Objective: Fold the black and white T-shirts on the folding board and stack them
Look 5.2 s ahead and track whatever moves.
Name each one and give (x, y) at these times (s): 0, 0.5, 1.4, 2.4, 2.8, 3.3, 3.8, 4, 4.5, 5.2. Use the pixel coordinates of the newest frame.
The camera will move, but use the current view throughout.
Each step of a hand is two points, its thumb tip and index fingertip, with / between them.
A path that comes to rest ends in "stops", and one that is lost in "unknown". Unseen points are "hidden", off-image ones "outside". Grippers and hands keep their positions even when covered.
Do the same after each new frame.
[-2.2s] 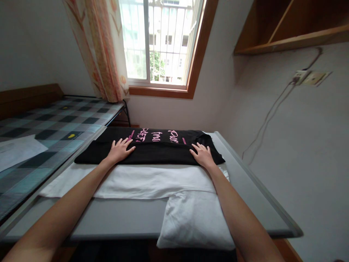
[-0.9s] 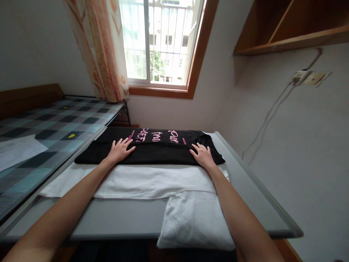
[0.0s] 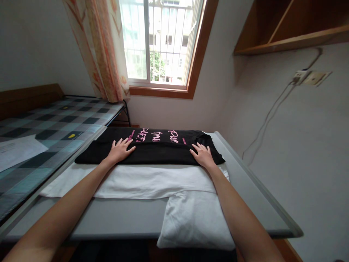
black T-shirt with pink lettering: (155, 146) (155, 146) (155, 146) (155, 146) (155, 146) (155, 146) (155, 146) (155, 147) (155, 151) (153, 161)
white T-shirt: (153, 179) (153, 179) (153, 179) (153, 179) (153, 179) (153, 179) (153, 180) (153, 182) (152, 193) (150, 214)

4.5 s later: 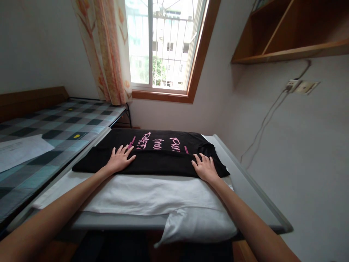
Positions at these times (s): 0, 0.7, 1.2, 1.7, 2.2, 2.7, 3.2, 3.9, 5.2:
black T-shirt with pink lettering: (156, 152) (155, 161) (155, 161) (155, 161) (155, 164) (154, 164) (154, 163) (155, 164) (154, 160)
white T-shirt: (153, 191) (151, 211) stops
right hand: (193, 162)/(195, 155) (195, 174)/(197, 165) (192, 162)/(193, 156) (188, 136)/(191, 133) (190, 133)/(192, 131) (193, 135)/(192, 134) (191, 129)/(193, 129) (188, 134)/(190, 134) (189, 125)/(189, 121)

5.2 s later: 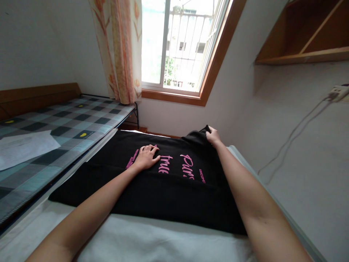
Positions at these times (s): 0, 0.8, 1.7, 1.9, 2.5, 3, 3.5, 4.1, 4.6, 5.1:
left hand: (160, 156)/(159, 150) (160, 156)/(159, 151) (176, 144)/(175, 140) (178, 144)/(176, 140) (176, 145)/(179, 140) (179, 148)/(182, 142) (178, 148)/(181, 143) (179, 150)/(180, 146) (191, 158)/(191, 147) (187, 154)/(186, 147)
right hand: (203, 133)/(203, 128) (214, 147)/(219, 147) (212, 152)/(208, 150) (213, 154)/(208, 151) (204, 157)/(204, 150) (210, 152)/(208, 146) (207, 153)/(216, 143) (209, 159)/(207, 154) (208, 150)/(205, 146) (207, 152)/(204, 149)

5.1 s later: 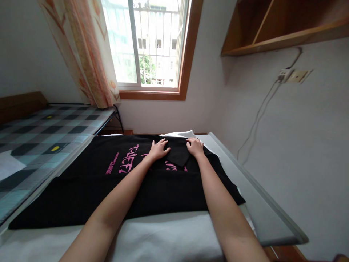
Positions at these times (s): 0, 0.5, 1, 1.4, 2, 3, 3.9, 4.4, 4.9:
left hand: (170, 148)/(168, 141) (168, 148)/(169, 143) (160, 143)/(158, 138) (160, 148)/(157, 138) (162, 148)/(167, 143) (146, 142)/(151, 135) (127, 142)/(129, 139) (96, 145)/(96, 144) (93, 152)/(95, 149)
right hand: (188, 143)/(185, 141) (194, 141)/(196, 134) (190, 141)/(194, 134) (190, 150)/(188, 137) (174, 158)/(176, 152) (184, 146)/(182, 145) (184, 146)/(183, 145) (184, 145)/(183, 145) (185, 144)/(184, 141)

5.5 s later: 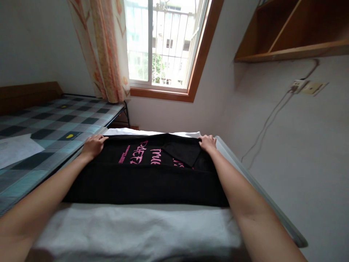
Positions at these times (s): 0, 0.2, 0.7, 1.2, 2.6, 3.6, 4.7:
left hand: (104, 142)/(109, 139) (98, 141)/(102, 138) (85, 155)/(93, 153) (77, 158)/(88, 157) (66, 168)/(78, 165) (158, 175)/(163, 160) (157, 173)/(159, 172)
right hand: (200, 141)/(198, 139) (205, 138)/(202, 137) (213, 157)/(209, 154) (216, 159)/(212, 157) (226, 169)/(221, 169) (213, 151)/(213, 152) (217, 174)/(219, 174)

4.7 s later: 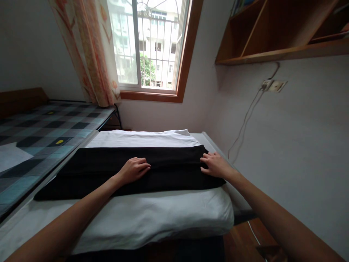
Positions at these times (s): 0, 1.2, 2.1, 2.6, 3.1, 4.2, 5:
right hand: (201, 164)/(203, 164) (181, 150)/(181, 148) stops

